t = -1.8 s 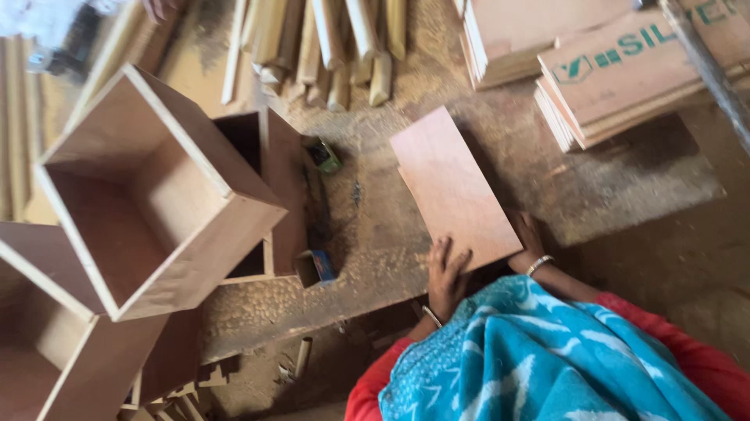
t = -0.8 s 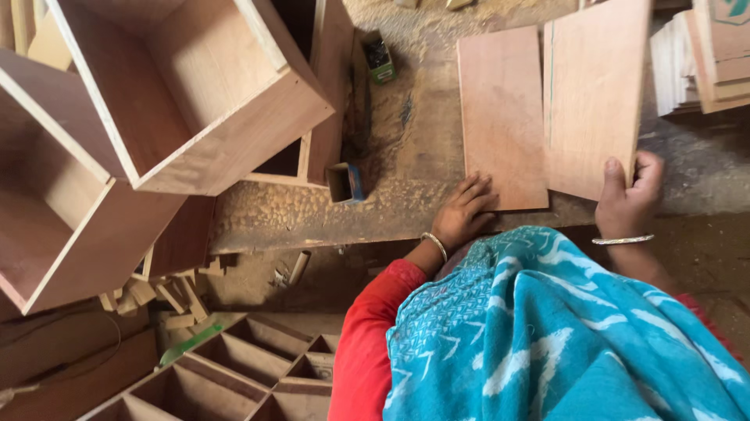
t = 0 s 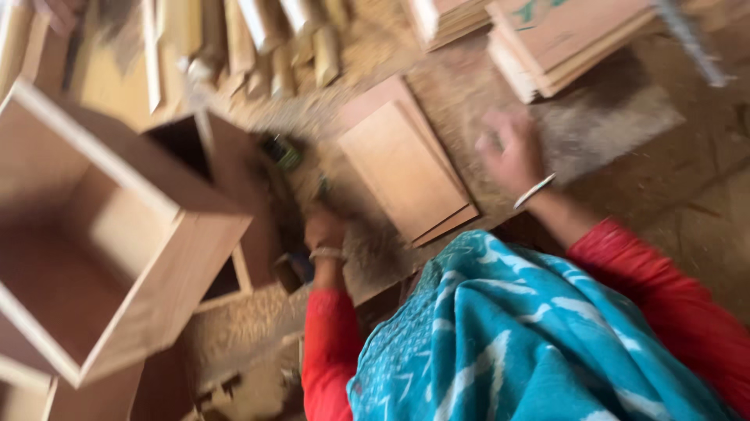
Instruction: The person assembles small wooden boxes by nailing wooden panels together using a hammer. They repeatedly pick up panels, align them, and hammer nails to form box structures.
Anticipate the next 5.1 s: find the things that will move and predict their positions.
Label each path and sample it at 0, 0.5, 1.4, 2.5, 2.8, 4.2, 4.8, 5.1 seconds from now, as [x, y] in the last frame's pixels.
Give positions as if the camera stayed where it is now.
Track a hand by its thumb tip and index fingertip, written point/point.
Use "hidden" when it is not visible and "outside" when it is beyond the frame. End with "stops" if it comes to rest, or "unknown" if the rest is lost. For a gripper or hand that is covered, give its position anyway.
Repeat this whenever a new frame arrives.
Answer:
plywood panel with green line: [404, 171] [404, 171] [404, 171] [404, 149] [404, 149] [397, 150] [403, 156] [403, 156]
hammer: [689, 41] outside [444, 147] [496, 178] [489, 187] [494, 209] [516, 188] [515, 195]
left hand: [331, 206]/[317, 198] [373, 219]/[370, 219] [392, 199]/[393, 202] [445, 200]/[442, 193] [445, 199]/[442, 193] [445, 204]/[445, 194] [362, 196]/[358, 191] [325, 192]/[321, 194]
right hand: [483, 141]/[488, 121] [642, 40]/[665, 40] [456, 191]/[466, 195] [509, 224]/[510, 218] [510, 227]/[517, 225] [521, 229]/[536, 225] [532, 217]/[548, 219] [528, 226]/[544, 233]

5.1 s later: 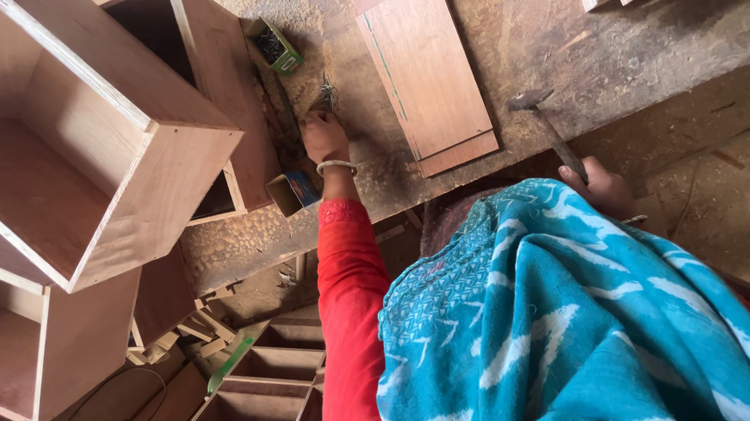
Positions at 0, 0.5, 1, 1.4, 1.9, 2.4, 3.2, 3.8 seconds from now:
plywood panel with green line: [427, 72] [427, 72] [427, 72] [424, 73] [423, 76] [428, 79] [419, 72] [412, 84]
hammer: [551, 132] [551, 132] [542, 132] [538, 134] [506, 146] [471, 160] [528, 83] [516, 65]
left hand: [329, 115]/[323, 117] [341, 139]/[343, 137] [420, 155]/[417, 152] [418, 155]/[416, 150] [419, 155]/[418, 151] [423, 160]/[418, 149] [424, 158]/[420, 154] [424, 160]/[420, 161]
right hand: [561, 170]/[576, 179] [560, 172]/[572, 178] [554, 169]/[569, 173] [555, 170]/[572, 176] [539, 176]/[547, 168] [508, 178]/[521, 165] [548, 123]/[565, 128] [467, 117]/[480, 120]

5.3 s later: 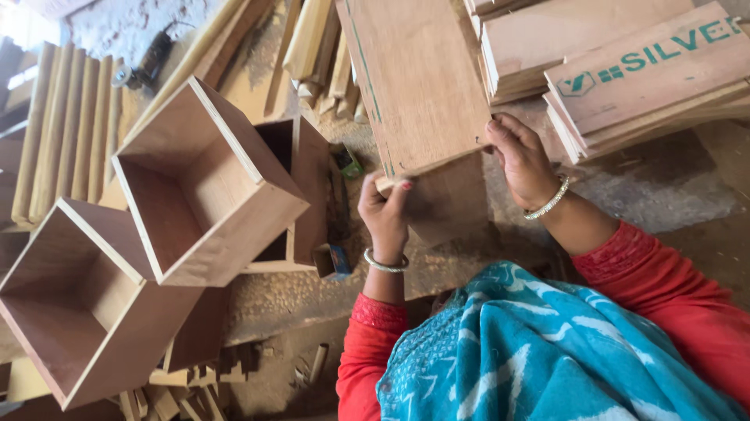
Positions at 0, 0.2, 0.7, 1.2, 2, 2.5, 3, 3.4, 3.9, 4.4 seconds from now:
plywood panel with green line: [416, 76] [407, 85] [419, 89] [421, 87] [428, 90] [428, 88] [426, 90] [428, 92] [429, 90] [434, 91]
hammer: [531, 191] [531, 191] [531, 191] [531, 191] [531, 191] [531, 191] [531, 191] [531, 191] [531, 191] [546, 199]
left hand: [406, 182]/[397, 174] [414, 179]/[402, 170] [390, 138]/[399, 126] [403, 142]/[404, 122] [409, 146]/[409, 121] [409, 145]/[410, 123] [409, 144]/[410, 122] [409, 144]/[410, 120] [411, 148]/[410, 124] [415, 152]/[416, 130]
right hand: [492, 124]/[482, 127] [488, 128]/[477, 129] [486, 127]/[477, 131] [492, 127]/[473, 97] [510, 121]/[480, 97] [509, 121]/[479, 97] [509, 122]/[479, 95] [510, 123]/[482, 95] [534, 129]/[515, 120] [549, 236]/[563, 223]

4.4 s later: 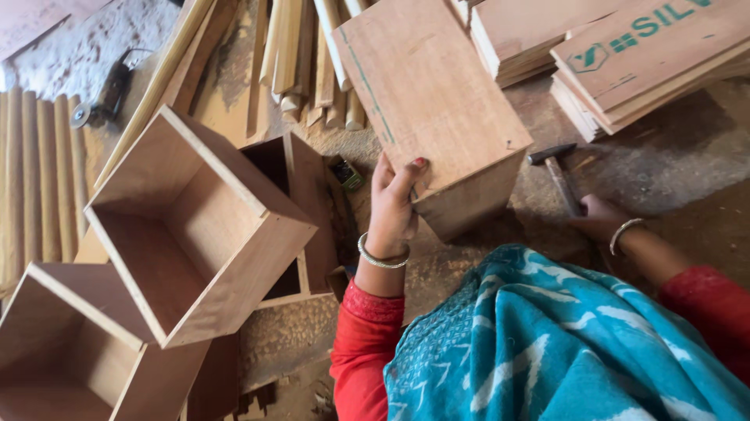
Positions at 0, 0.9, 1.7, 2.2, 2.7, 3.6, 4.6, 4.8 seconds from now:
pinkish plain plywood panel: [471, 199] [468, 197] [473, 201] [467, 198] [480, 213] [469, 202] stops
plywood panel with green line: [431, 94] [425, 98] [423, 101] [415, 75] [441, 98] [420, 89] [430, 91] [431, 94]
hammer: [562, 185] [594, 116] [588, 113] [463, 163] [495, 168] [525, 97] [574, 120] [560, 95]
left hand: [420, 163]/[417, 138] [416, 160]/[412, 135] [421, 167]/[418, 139] [437, 159]/[438, 135] [422, 169]/[419, 147] [415, 161]/[413, 138] stops
right hand: [566, 220]/[578, 203] [605, 159]/[611, 133] [523, 196]/[525, 169] [540, 179]/[553, 155] [548, 176]/[558, 149] [580, 128]/[577, 102] [539, 167]/[546, 143] [521, 153]/[526, 140]

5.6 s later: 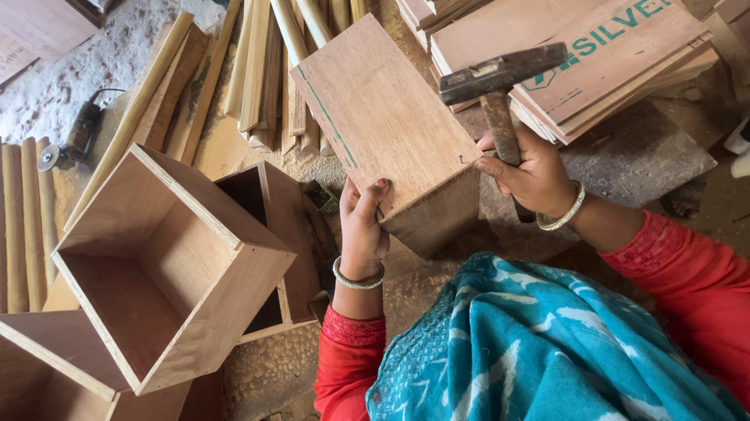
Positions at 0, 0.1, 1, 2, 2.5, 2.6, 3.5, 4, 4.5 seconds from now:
hammer: [500, 115] [507, 120] [511, 195] [542, 107] [567, 72] [575, 61] [559, 78] [520, 152] [516, 148]
right hand: [483, 165]/[486, 149] [498, 167]/[494, 147] [518, 195]/[528, 181] [576, 152]/[580, 132] [572, 160]/[577, 136] [570, 162]/[576, 138] [561, 175]/[570, 145] [560, 177]/[575, 146] [557, 185]/[583, 164]

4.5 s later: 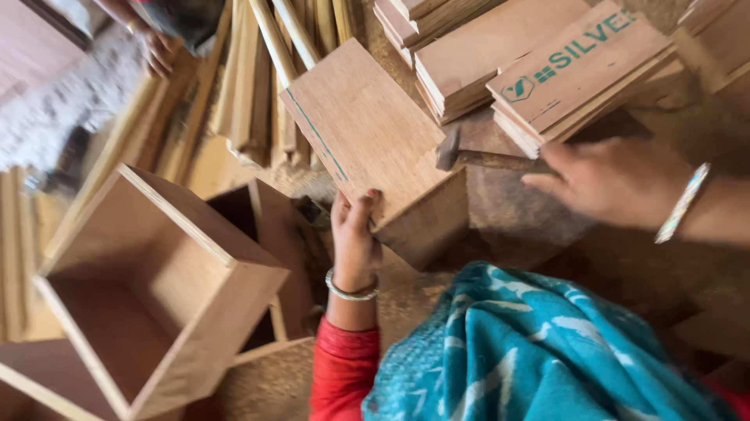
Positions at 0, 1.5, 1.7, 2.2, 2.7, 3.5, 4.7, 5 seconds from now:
pinkish plain plywood panel: [427, 226] [480, 196] [471, 216] [403, 225] [400, 195] stops
plywood panel with green line: [371, 132] [356, 173] [398, 168] [386, 184] [368, 186] stops
hammer: [492, 159] [572, 110] [572, 110] [572, 110] [604, 148] [609, 181] [607, 231] [599, 138]
plywood panel printed SILVER: [579, 66] [579, 66] [579, 66] [579, 66] [579, 66] [556, 64] [533, 192] [473, 238]
left hand: [372, 195]/[366, 172] [374, 249]/[396, 233] [391, 249]/[414, 240] [386, 256]/[403, 240] [393, 273]/[408, 263] [472, 110]/[445, 112] [498, 270]/[495, 250] [473, 302]/[468, 289]
right hand: [536, 191]/[558, 170] [555, 180]/[570, 159] [507, 213]/[526, 185] [404, 233]/[403, 194] [527, 113]/[530, 76] [607, 231]/[610, 222] [580, 183]/[583, 192] [601, 174]/[596, 178]

